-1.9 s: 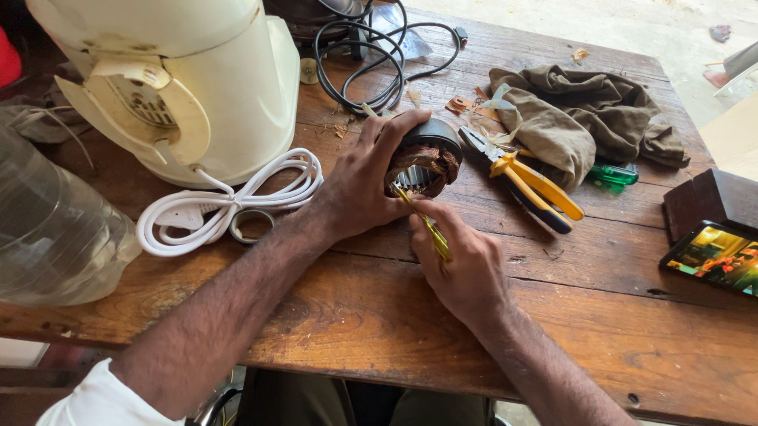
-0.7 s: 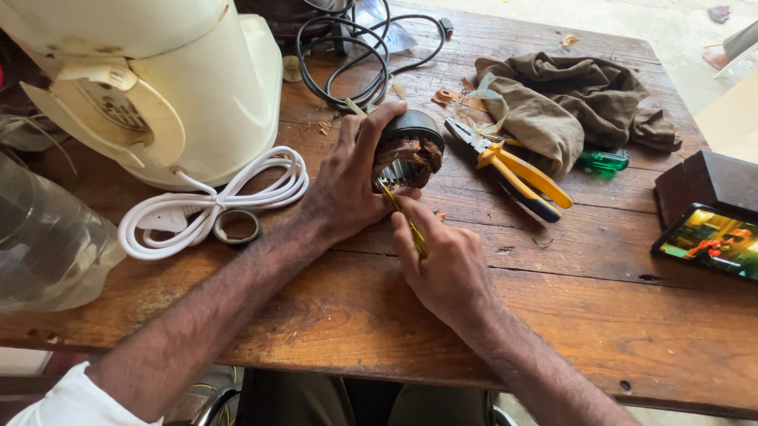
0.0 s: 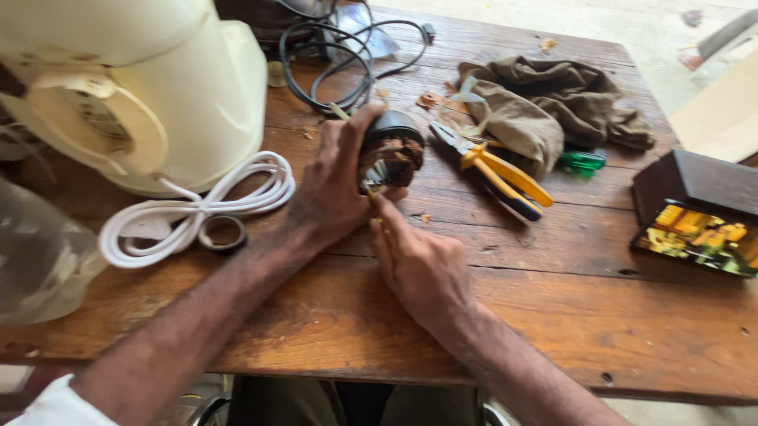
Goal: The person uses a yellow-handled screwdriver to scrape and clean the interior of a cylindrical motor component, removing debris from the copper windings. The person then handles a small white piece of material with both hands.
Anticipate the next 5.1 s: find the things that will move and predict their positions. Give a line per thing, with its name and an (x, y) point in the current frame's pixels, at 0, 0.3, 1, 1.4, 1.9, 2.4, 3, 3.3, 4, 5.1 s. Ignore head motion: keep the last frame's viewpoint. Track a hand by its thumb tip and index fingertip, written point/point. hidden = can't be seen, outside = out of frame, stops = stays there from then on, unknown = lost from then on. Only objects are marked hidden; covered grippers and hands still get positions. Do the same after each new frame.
yellow-handled screwdriver: (381, 224) (381, 221) (412, 211) (412, 220) (407, 219) (399, 221) (391, 223) (393, 221) (398, 216) (417, 214)
left hand: (408, 191)/(377, 105) (408, 189)/(377, 102) (409, 195)/(389, 108) (405, 195)/(398, 112) (406, 200)/(396, 113) (407, 194)/(391, 110) (413, 185)/(381, 102) (412, 185)/(382, 102) (406, 191)/(389, 106) (398, 193)/(372, 110)
right hand: (375, 229)/(377, 195) (375, 226)/(378, 190) (396, 209)/(400, 185) (399, 215)/(399, 196) (394, 218)/(392, 196) (389, 225)/(387, 195) (381, 223)/(385, 189) (384, 219)/(386, 186) (388, 220)/(389, 187) (402, 208)/(406, 190)

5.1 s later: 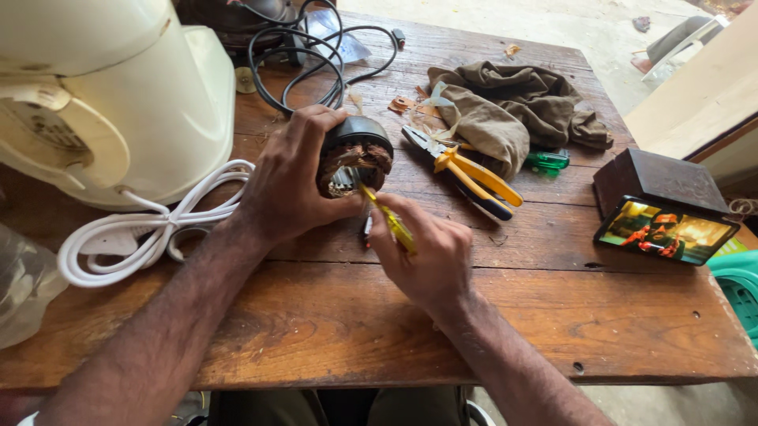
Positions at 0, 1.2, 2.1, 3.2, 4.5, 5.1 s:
cylindrical motor stator with copper windings: (355, 157) (374, 157) (377, 151) (371, 142) stops
yellow-handled screwdriver: (390, 219) (408, 214) (408, 209) (403, 210) stops
left hand: (372, 198)/(342, 117) (385, 206)/(362, 109) (390, 199)/(370, 107) (382, 163)/(357, 98) (369, 145)/(348, 94) (368, 148)/(352, 97)
right hand: (375, 213)/(378, 196) (393, 214)/(395, 196) (394, 221)/(396, 195) (388, 210)/(395, 191) (380, 205)/(388, 192) (382, 198)/(387, 187)

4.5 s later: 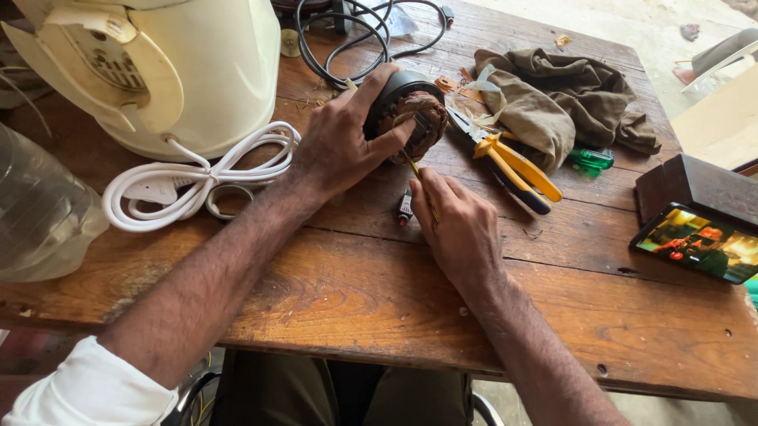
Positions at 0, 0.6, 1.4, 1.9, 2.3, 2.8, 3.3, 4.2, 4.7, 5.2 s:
yellow-handled screwdriver: (424, 189) (430, 191) (417, 175) (416, 172) (431, 187) (415, 178) (414, 175) (434, 194) (430, 197) (425, 194)
left hand: (409, 122)/(393, 67) (407, 125)/(396, 70) (409, 123)/(392, 67) (407, 121)/(391, 68) (408, 132)/(395, 72) (412, 128)/(395, 71) (411, 126)/(395, 70) (405, 156)/(402, 79) (409, 157)/(401, 81) (412, 152)/(398, 73)
right hand: (412, 186)/(421, 173) (415, 178)/(421, 168) (412, 186)/(421, 168) (409, 187)/(421, 169) (418, 176)/(423, 165) (407, 187)/(417, 175) (406, 187)/(420, 172) (426, 191)/(433, 184) (416, 195)/(423, 184) (412, 190)/(420, 176)

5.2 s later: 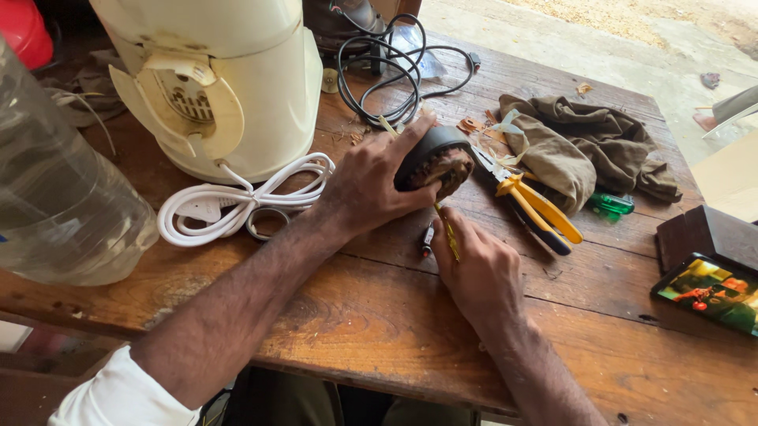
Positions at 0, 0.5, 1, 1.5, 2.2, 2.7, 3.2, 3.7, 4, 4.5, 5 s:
yellow-handled screwdriver: (448, 227) (442, 209) (445, 219) (444, 220) (438, 207) (437, 205) (448, 208) (469, 218) (462, 226) (456, 226) (464, 222)
left hand: (437, 187)/(429, 114) (441, 170)/(421, 109) (434, 168)/(422, 106) (438, 165)/(426, 105) (432, 159)/(416, 106) (434, 157)/(417, 107) (430, 162)/(420, 107) (426, 191)/(434, 120) (425, 196)/(434, 121) (423, 208)/(427, 123) (429, 203)/(428, 124)
right hand: (435, 222)/(443, 209) (436, 221)/(450, 208) (437, 216)/(448, 208) (431, 217)/(439, 220) (430, 213)/(446, 213) (430, 215)/(445, 214) (441, 213)/(455, 202) (459, 221)/(472, 214) (449, 228)/(461, 221) (444, 227)/(459, 219) (452, 222)/(465, 216)

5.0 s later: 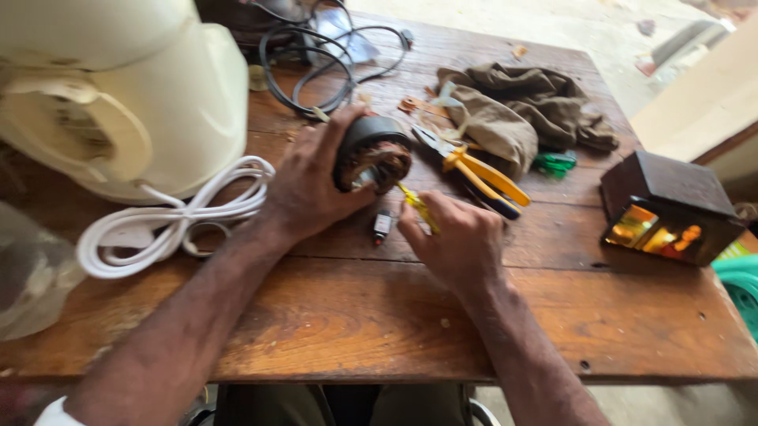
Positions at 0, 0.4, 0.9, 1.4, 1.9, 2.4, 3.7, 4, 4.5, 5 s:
yellow-handled screwdriver: (416, 204) (426, 201) (423, 203) (443, 196) (489, 212) (401, 225) (389, 227) (383, 225) (369, 208) (362, 199)
left hand: (380, 190)/(363, 109) (380, 198)/(366, 109) (385, 205)/(368, 107) (374, 153)/(361, 122) (373, 153)/(365, 119) (385, 217)/(379, 117) (391, 208)/(383, 113) (387, 205)/(380, 114) (405, 200)/(377, 101) (389, 196)/(369, 112)
right hand: (403, 205)/(416, 197) (412, 197)/(423, 181) (406, 200)/(414, 186) (429, 190)/(438, 182) (473, 196)/(487, 197) (391, 225)/(395, 209) (386, 231)/(378, 211) (384, 231)/(379, 212) (371, 254)/(362, 217) (370, 241)/(360, 214)

